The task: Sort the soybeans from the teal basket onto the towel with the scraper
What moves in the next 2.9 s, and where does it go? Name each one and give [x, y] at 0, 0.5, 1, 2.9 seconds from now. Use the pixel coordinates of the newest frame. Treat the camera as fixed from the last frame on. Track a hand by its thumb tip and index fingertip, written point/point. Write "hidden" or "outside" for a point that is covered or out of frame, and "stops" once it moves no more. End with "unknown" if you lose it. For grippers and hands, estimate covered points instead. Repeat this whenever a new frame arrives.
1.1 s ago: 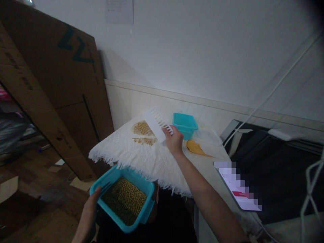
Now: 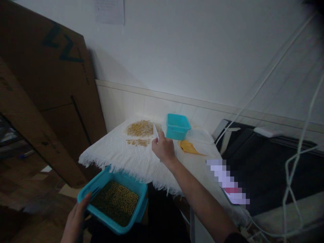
white plastic scraper: [156, 133] [149, 136] [145, 138] [135, 144]
right hand: [158, 139]/[158, 138] [151, 142]/[150, 140] [147, 144]/[146, 140] [141, 146]/[132, 144]

